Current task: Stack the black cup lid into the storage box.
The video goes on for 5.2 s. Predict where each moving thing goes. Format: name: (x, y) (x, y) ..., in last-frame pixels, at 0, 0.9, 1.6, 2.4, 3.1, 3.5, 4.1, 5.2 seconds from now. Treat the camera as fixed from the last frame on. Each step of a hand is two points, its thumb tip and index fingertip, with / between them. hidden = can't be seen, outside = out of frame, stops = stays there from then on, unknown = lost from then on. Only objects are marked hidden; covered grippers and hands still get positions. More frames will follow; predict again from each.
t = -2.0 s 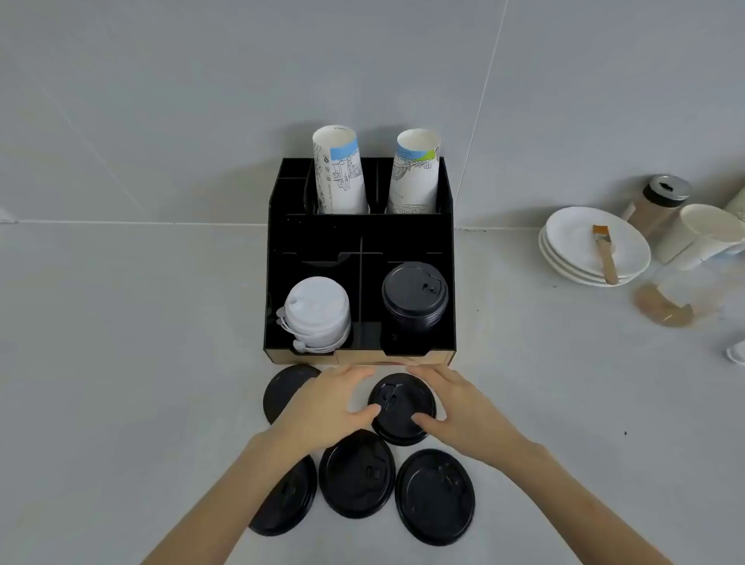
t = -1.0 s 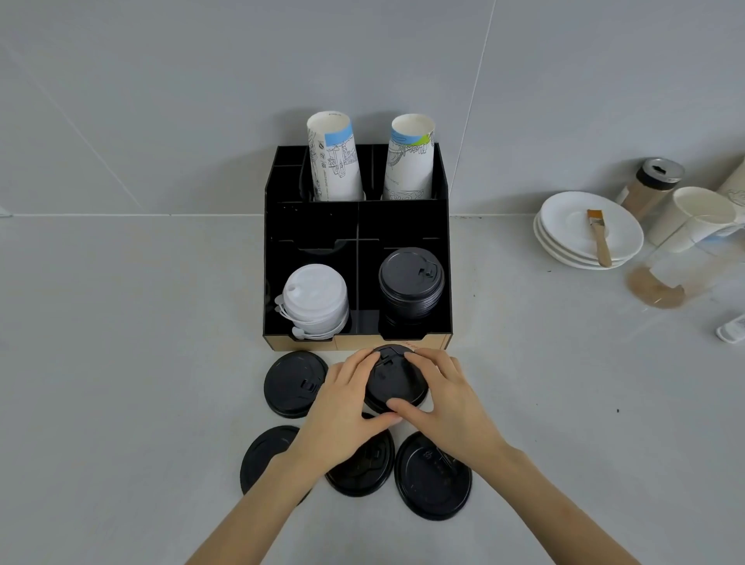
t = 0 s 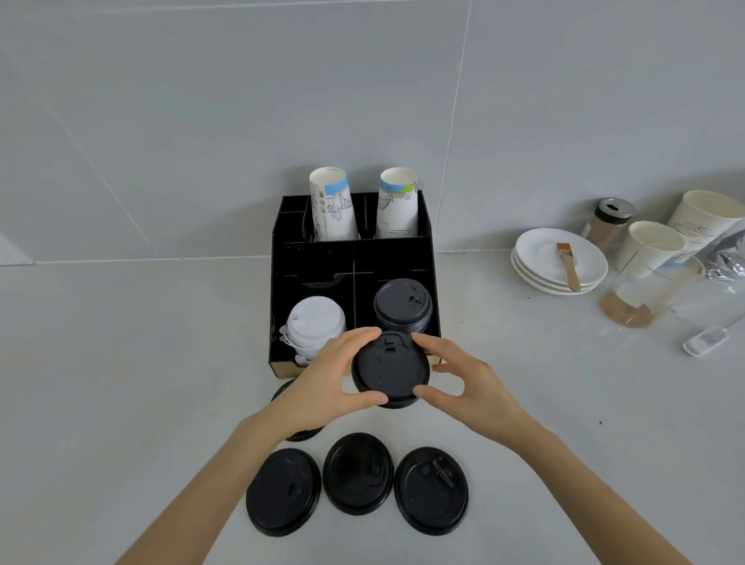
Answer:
black cup lid: (391, 368) (400, 291) (403, 298) stops
black cup lid: (431, 490) (431, 490) (431, 490) (431, 490) (431, 490) (431, 490) (432, 484) (416, 359)
left hand: (392, 394)/(386, 325) (392, 306)/(382, 269) (392, 310)/(392, 270) (402, 312)/(398, 270) (396, 366)/(393, 319) (418, 472)/(416, 409) (425, 505)/(424, 434) (416, 380)/(405, 321)
right hand: (410, 386)/(408, 331) (412, 315)/(417, 285) (407, 322)/(412, 302) (414, 316)/(421, 293) (427, 363)/(431, 329) (450, 445)/(446, 401) (447, 506)/(439, 443) (425, 381)/(431, 333)

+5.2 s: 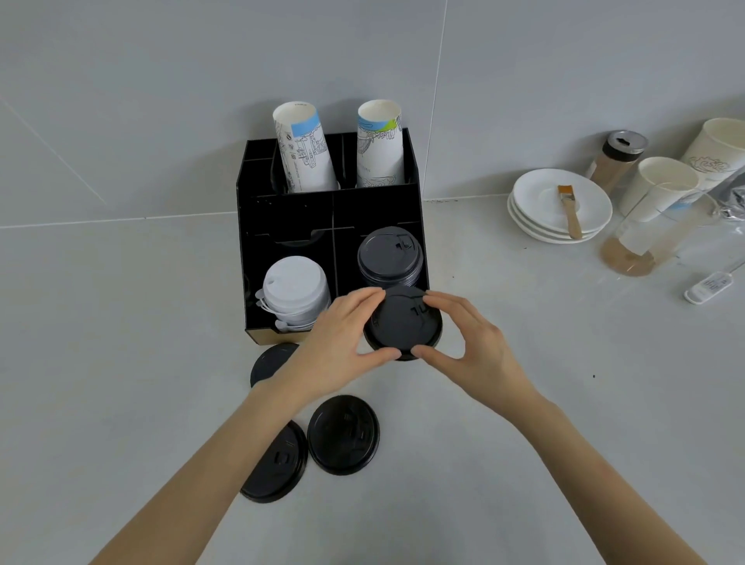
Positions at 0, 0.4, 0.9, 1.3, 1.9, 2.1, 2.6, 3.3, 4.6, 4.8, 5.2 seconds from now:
black cup lid: (403, 323) (394, 257) (392, 249) (391, 252) (390, 250) (389, 253) (389, 253) (389, 253) hidden hidden hidden
black cup lid: (343, 435) (343, 435) (343, 435) (343, 435) (343, 435) (343, 435) (343, 435) (343, 434) (386, 259) (390, 251) (392, 248)
left hand: (402, 346)/(389, 282) (388, 278)/(373, 224) (384, 269)/(373, 226) (383, 269)/(375, 226) (377, 271)/(365, 223) (366, 286)/(356, 242) (340, 405)/(329, 349) (339, 470)/(336, 387) (390, 284)/(366, 232) (394, 270)/(369, 222) (396, 264)/(373, 224)
right hand: (412, 347)/(418, 295) (401, 278)/(411, 235) (394, 268)/(408, 232) (395, 273)/(411, 237) (398, 270)/(410, 230) (393, 289)/(400, 249) (364, 399)/(365, 352) (358, 449)/(354, 394) (404, 280)/(407, 238) (407, 266)/(407, 227) (409, 261)/(409, 227)

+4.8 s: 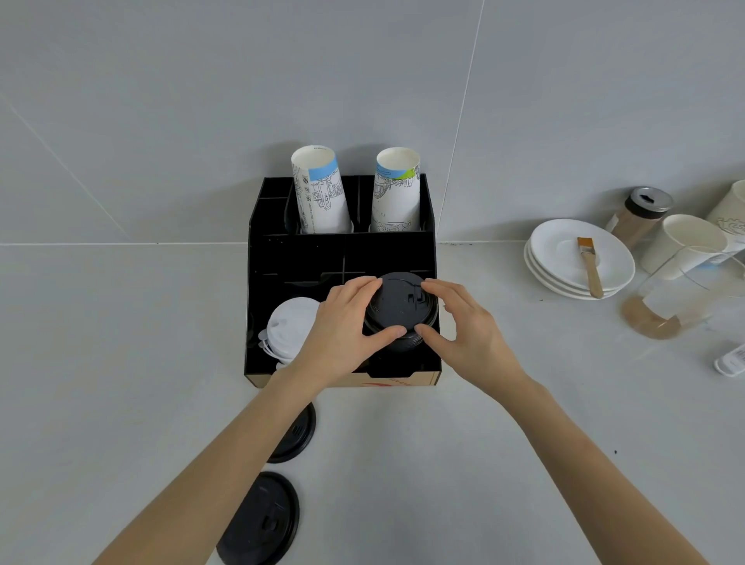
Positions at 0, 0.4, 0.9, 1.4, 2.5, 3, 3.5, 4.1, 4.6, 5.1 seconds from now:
black cup lid: (283, 429) (283, 429) (283, 429) (283, 429) (277, 424) (279, 425) (294, 414) (321, 387) (359, 335) (395, 297)
left hand: (404, 325)/(381, 272) (406, 316)/(385, 272) (403, 321)/(383, 275) (367, 335)/(353, 290) (262, 440)/(251, 395) (264, 449)/(258, 396) (290, 442)/(276, 380) (325, 408)/(301, 355) (361, 356)/(333, 309) (399, 315)/(365, 277)
right hand: (418, 322)/(420, 280) (420, 315)/(422, 279) (419, 321)/(422, 286) (398, 334)/(394, 297) (295, 441)/(293, 395) (296, 439)/(294, 394) (314, 429)/(313, 383) (345, 404)/(342, 357) (383, 351)/(383, 308) (417, 311)/(413, 270)

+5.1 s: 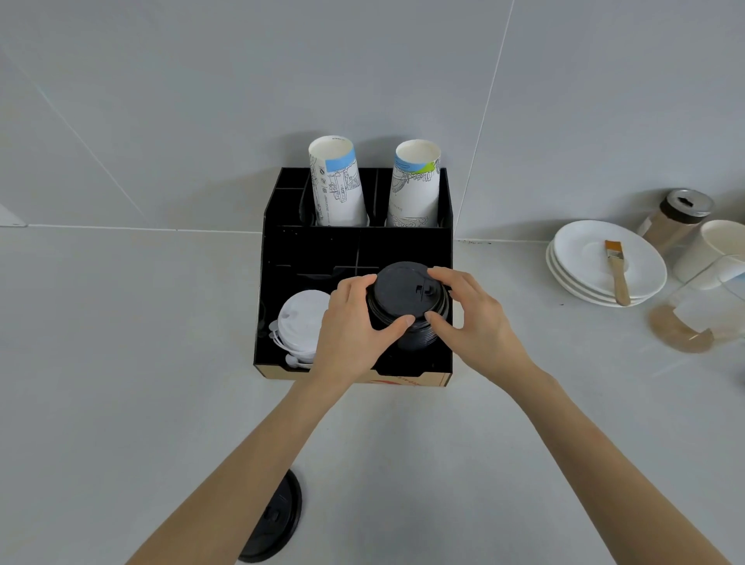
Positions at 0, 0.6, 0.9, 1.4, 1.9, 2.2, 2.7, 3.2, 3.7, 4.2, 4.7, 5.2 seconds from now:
black cup lid: (263, 514) (263, 514) (263, 514) (263, 514) (263, 514) (263, 514) (260, 510) (268, 505) (304, 454) (360, 379) (404, 302) (416, 293)
left hand: (410, 314)/(378, 273) (419, 323)/(385, 284) (416, 320)/(384, 281) (381, 337)/(354, 293) (297, 421)/(280, 376) (258, 477)/(245, 428) (242, 557)/(239, 465) (247, 563)/(250, 463) (296, 504)/(285, 418) (363, 407)/(339, 349) (403, 328)/(380, 278) (417, 314)/(396, 270)
right hand: (430, 310)/(428, 268) (438, 318)/(433, 280) (436, 317)/(433, 278) (423, 329)/(425, 285) (350, 426)/(346, 377) (305, 487)/(299, 431) (273, 537)/(268, 468) (283, 522)/(277, 465) (317, 480)/(314, 422) (373, 407)/(378, 353) (414, 330)/(421, 283) (424, 316)/(434, 275)

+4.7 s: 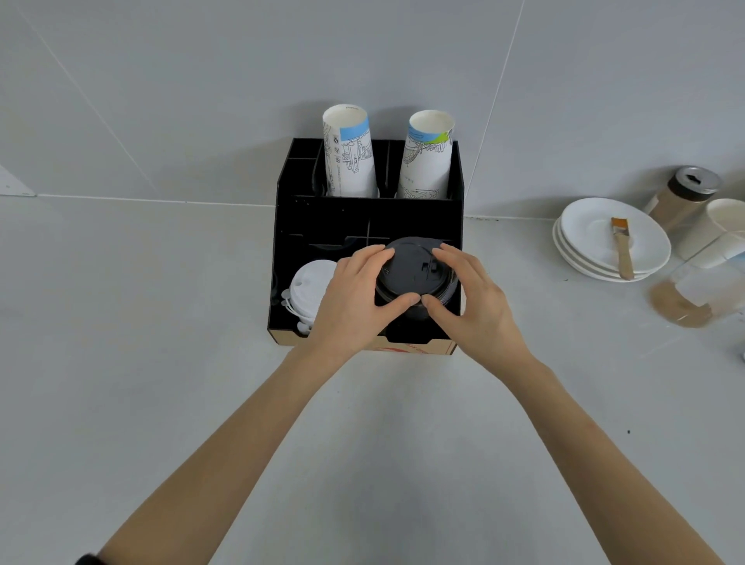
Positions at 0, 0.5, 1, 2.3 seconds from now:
left hand: (416, 291)/(393, 244) (428, 281)/(408, 238) (428, 288)/(410, 243) (425, 291)/(409, 245)

